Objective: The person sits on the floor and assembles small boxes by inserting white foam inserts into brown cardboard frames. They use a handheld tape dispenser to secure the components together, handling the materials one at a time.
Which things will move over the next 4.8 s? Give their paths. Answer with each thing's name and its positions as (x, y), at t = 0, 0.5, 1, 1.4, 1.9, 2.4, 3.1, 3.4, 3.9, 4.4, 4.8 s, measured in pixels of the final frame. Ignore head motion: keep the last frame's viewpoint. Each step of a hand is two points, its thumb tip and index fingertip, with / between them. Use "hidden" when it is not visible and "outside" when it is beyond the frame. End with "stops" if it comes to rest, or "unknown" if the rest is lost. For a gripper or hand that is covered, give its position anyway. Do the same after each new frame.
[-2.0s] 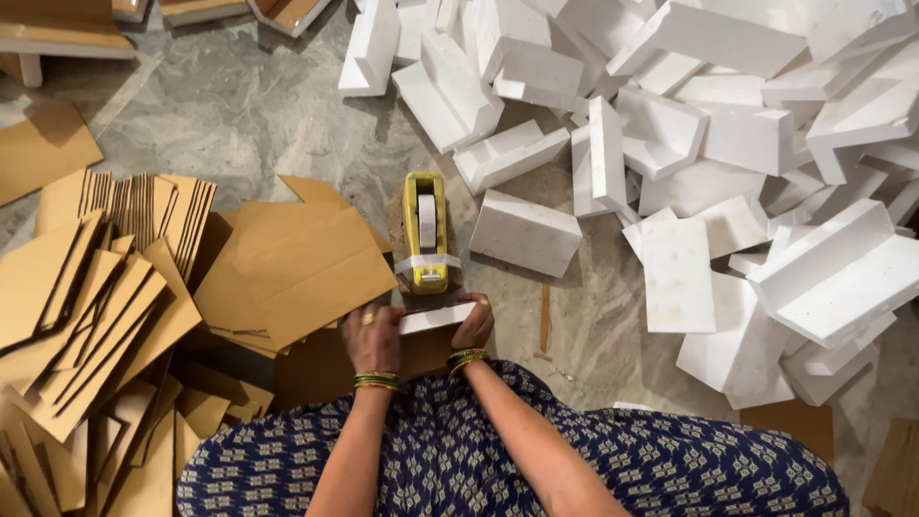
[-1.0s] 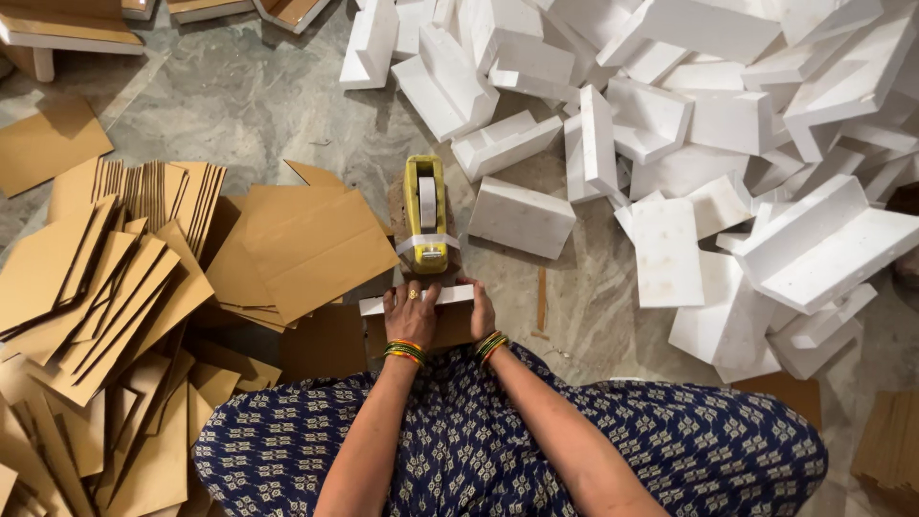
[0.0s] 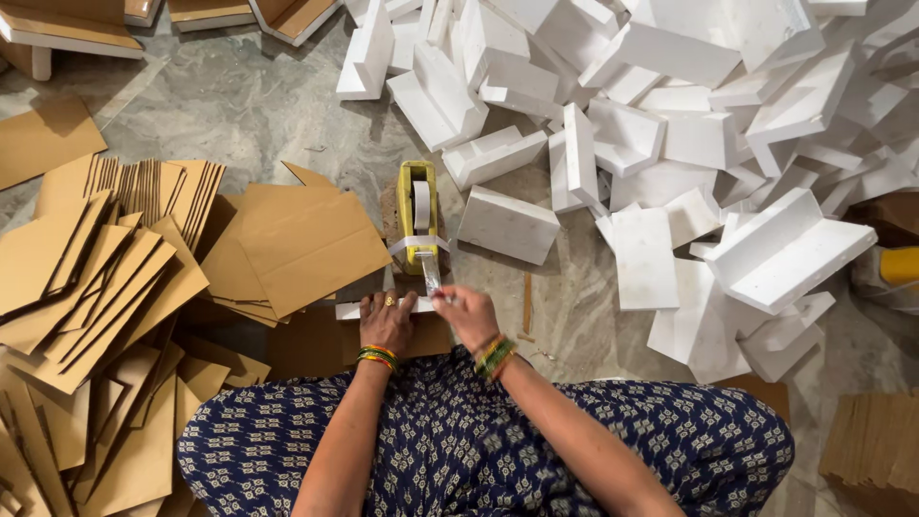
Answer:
white foam corner piece lined with cardboard: (395, 320) (394, 320) (393, 320) (395, 322) (396, 321) (398, 325) (399, 318) (418, 311) (464, 316) stops
left hand: (406, 317)/(413, 293) (410, 317)/(411, 294) (409, 314)/(411, 291) (409, 319)/(410, 292) (423, 323)/(406, 294) (416, 318)/(406, 298) (418, 320)/(408, 293) (442, 306)/(430, 286) (417, 318)/(419, 292) stops
right hand: (437, 304)/(437, 298) (429, 331)/(430, 320) (427, 343)/(427, 328) (431, 337)/(445, 319) (441, 329)/(454, 312) (429, 273)/(431, 275) (447, 291)/(442, 287) (465, 308)/(457, 288) (503, 307)/(498, 294) (433, 235)/(447, 254) (437, 327)/(437, 323)

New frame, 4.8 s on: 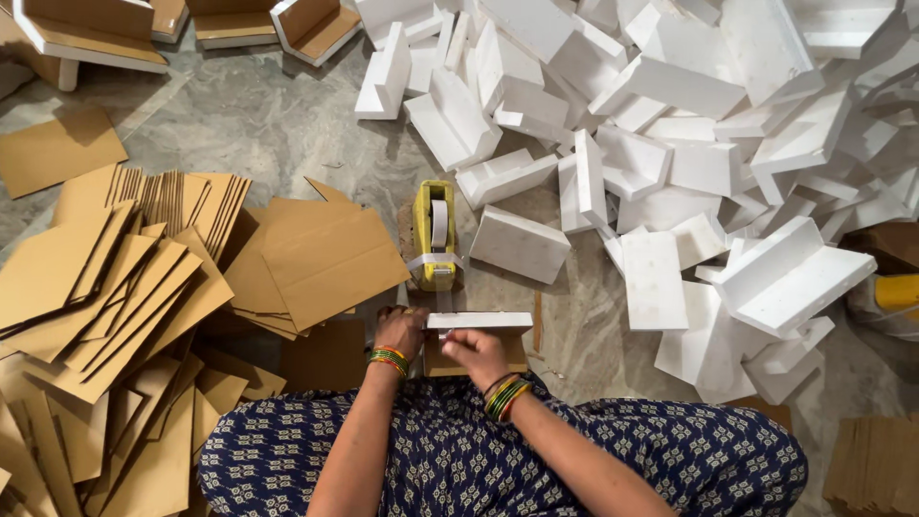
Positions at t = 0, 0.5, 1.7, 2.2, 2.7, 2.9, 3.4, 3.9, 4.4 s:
white foam corner piece lined with cardboard: (478, 336) (481, 337) (477, 337) (479, 344) (475, 312) (491, 299) (415, 334) stops
left hand: (424, 329)/(427, 313) (429, 345)/(429, 313) (440, 341)/(432, 319) (446, 342)/(442, 321) (459, 326)/(443, 288) (472, 325)/(447, 279) (447, 331)/(448, 312) (444, 328)/(444, 311) (442, 335)/(442, 309)
right hand: (448, 344)/(448, 340) (442, 344)/(449, 341) (437, 310)/(448, 304) (451, 307)/(453, 308) (471, 313)/(483, 286) (505, 292)/(515, 282) (460, 263)/(458, 262) (456, 340)/(456, 335) (449, 349)/(467, 337)

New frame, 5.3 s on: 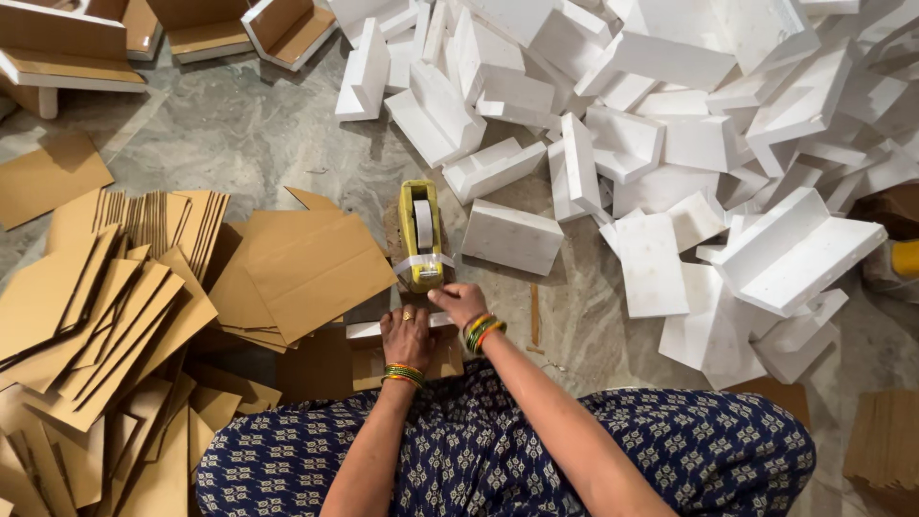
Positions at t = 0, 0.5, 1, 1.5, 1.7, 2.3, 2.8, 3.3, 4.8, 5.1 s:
white foam corner piece lined with cardboard: (404, 343) (408, 341) (445, 337) (471, 339) (472, 340) (482, 339) (483, 339) (484, 339) (475, 343) (470, 345)
left hand: (433, 335)/(423, 315) (437, 331)/(425, 312) (472, 327)/(466, 305) (431, 334)/(431, 313) (434, 334)/(433, 313) (433, 339)/(438, 320) (440, 350)/(438, 321) (438, 340)/(442, 315) (446, 346)/(437, 326) (446, 349)/(432, 333)
right hand: (434, 292)/(438, 291) (443, 315)/(453, 318) (488, 337)/(477, 310) (509, 332)/(500, 301) (477, 304)/(484, 283) (453, 346)/(451, 338) (446, 351)/(451, 346) (454, 353)/(470, 339) (439, 311)/(445, 306) (460, 323)/(471, 318)

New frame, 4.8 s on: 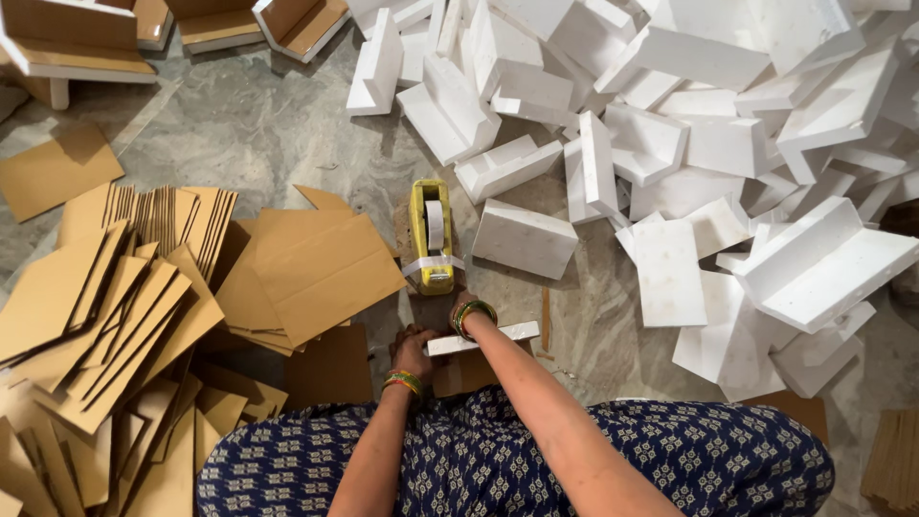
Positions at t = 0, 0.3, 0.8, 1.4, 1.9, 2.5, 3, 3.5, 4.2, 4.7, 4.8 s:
white foam corner piece lined with cardboard: (482, 352) (477, 355) (549, 367) hidden hidden hidden hidden hidden hidden hidden hidden
white L-shaped foam piece: (526, 238) (526, 238) (526, 238) (521, 245) (524, 282) (477, 352) (471, 321) (469, 368) (466, 324) (467, 310) (466, 311)
creased brown cardboard sheet: (323, 277) (323, 277) (323, 277) (328, 272) (367, 260) (401, 305) (476, 371) (467, 337) stops
left hand: (452, 356)/(444, 335) (452, 359)/(438, 342) (434, 396)/(400, 384) (373, 300)/(387, 305) (390, 302)/(391, 300) (421, 340)/(419, 336) (430, 364)/(419, 344) (423, 345)/(412, 337) (414, 340)/(398, 327) (418, 340)/(402, 331) (417, 340)/(404, 331)
right hand: (446, 318)/(452, 312) (467, 332)/(478, 327) (542, 312)/(539, 299) (505, 227)/(512, 198) (519, 325)/(522, 257) (480, 319)/(458, 301) (527, 360)/(523, 346) (510, 340)/(525, 304) (506, 333)/(514, 294) (500, 341)/(518, 318) (500, 341)/(518, 318)

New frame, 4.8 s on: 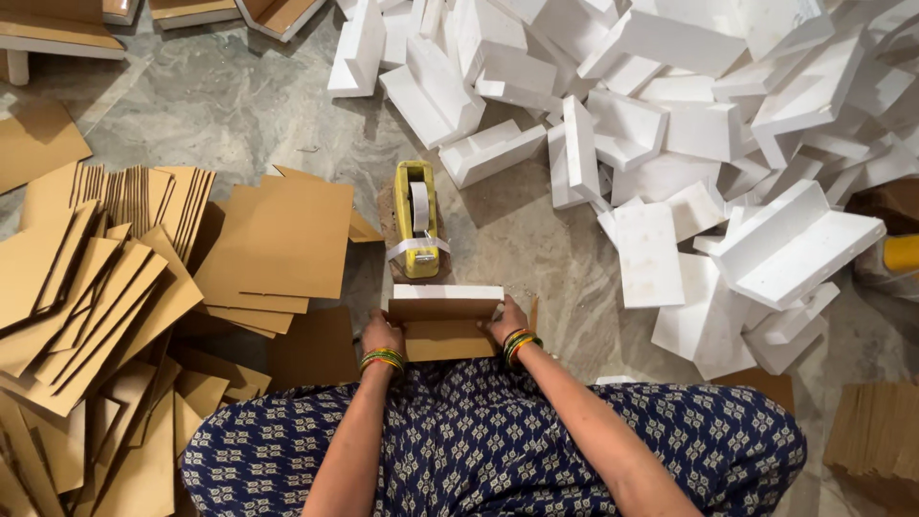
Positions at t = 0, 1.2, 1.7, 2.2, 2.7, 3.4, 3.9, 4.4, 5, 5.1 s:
white L-shaped foam piece: (447, 296) (427, 307) (432, 312) (431, 307) (428, 304) (434, 307) (433, 306) (445, 303) (428, 353) (421, 339)
creased brown cardboard sheet: (447, 325) (424, 333) (426, 343) (420, 331) (414, 330) (423, 340) (422, 338) (444, 335) (431, 385) (422, 370)
brown cardboard sheet: hidden hidden hidden hidden hidden hidden hidden (269, 317) (436, 309) (433, 301)
folded brown cardboard piece: (29, 266) (29, 266) (29, 266) (14, 263) (21, 238) outside stops
large creased brown cardboard sheet: hidden hidden hidden hidden hidden (128, 328) (145, 346) (56, 370) (124, 368) (124, 368)
left hand: (397, 323)/(384, 314) (382, 321)/(383, 303) (84, 314)/(57, 307) (100, 273)/(38, 277) (2, 292)/outside (145, 356)/(49, 279) (136, 340)/(46, 296) (247, 276)/(250, 264) (422, 290)/(426, 280) (420, 287)/(425, 280)
right hand: (480, 325)/(498, 303) (453, 317)/(453, 284) (455, 314)/(449, 295) (455, 305)/(447, 289) (450, 308)/(443, 288) (460, 306)/(449, 294) (457, 311)/(448, 294) (475, 304)/(472, 288) (460, 332)/(446, 323) (455, 330)/(437, 316)

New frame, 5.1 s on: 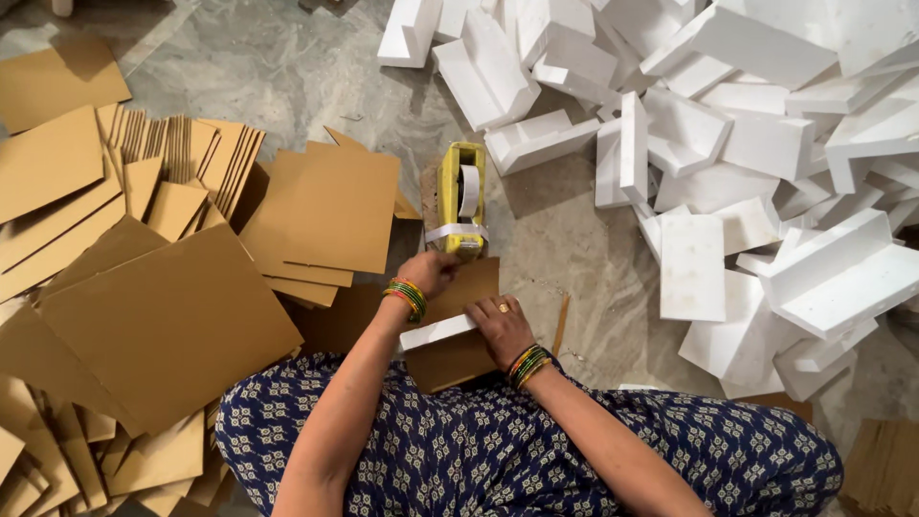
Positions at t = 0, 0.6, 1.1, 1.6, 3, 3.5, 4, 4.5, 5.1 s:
white L-shaped foam piece: (449, 330) (455, 305) (452, 289) (440, 297) (437, 303) (436, 304) (435, 309) (466, 315) (487, 312)
creased brown cardboard sheet: (452, 363) (452, 340) (451, 322) (455, 330) (443, 337) (453, 335) (444, 339) (474, 347) (487, 343)
left hand: (451, 276)/(455, 269) (455, 319)/(455, 298) (423, 295)/(431, 277) (453, 306)/(453, 288) (464, 321)/(450, 295) (460, 317)/(452, 296) (463, 322)/(450, 300) (466, 316)/(467, 300) (447, 323)/(453, 299)
right hand: (485, 325)/(468, 309) (482, 305)/(476, 287) (476, 299)/(477, 272) (465, 299)/(477, 261) (461, 326)/(475, 316) (470, 280)/(473, 276) (484, 294)/(477, 292) (503, 322)/(497, 308) (483, 259)/(488, 243)

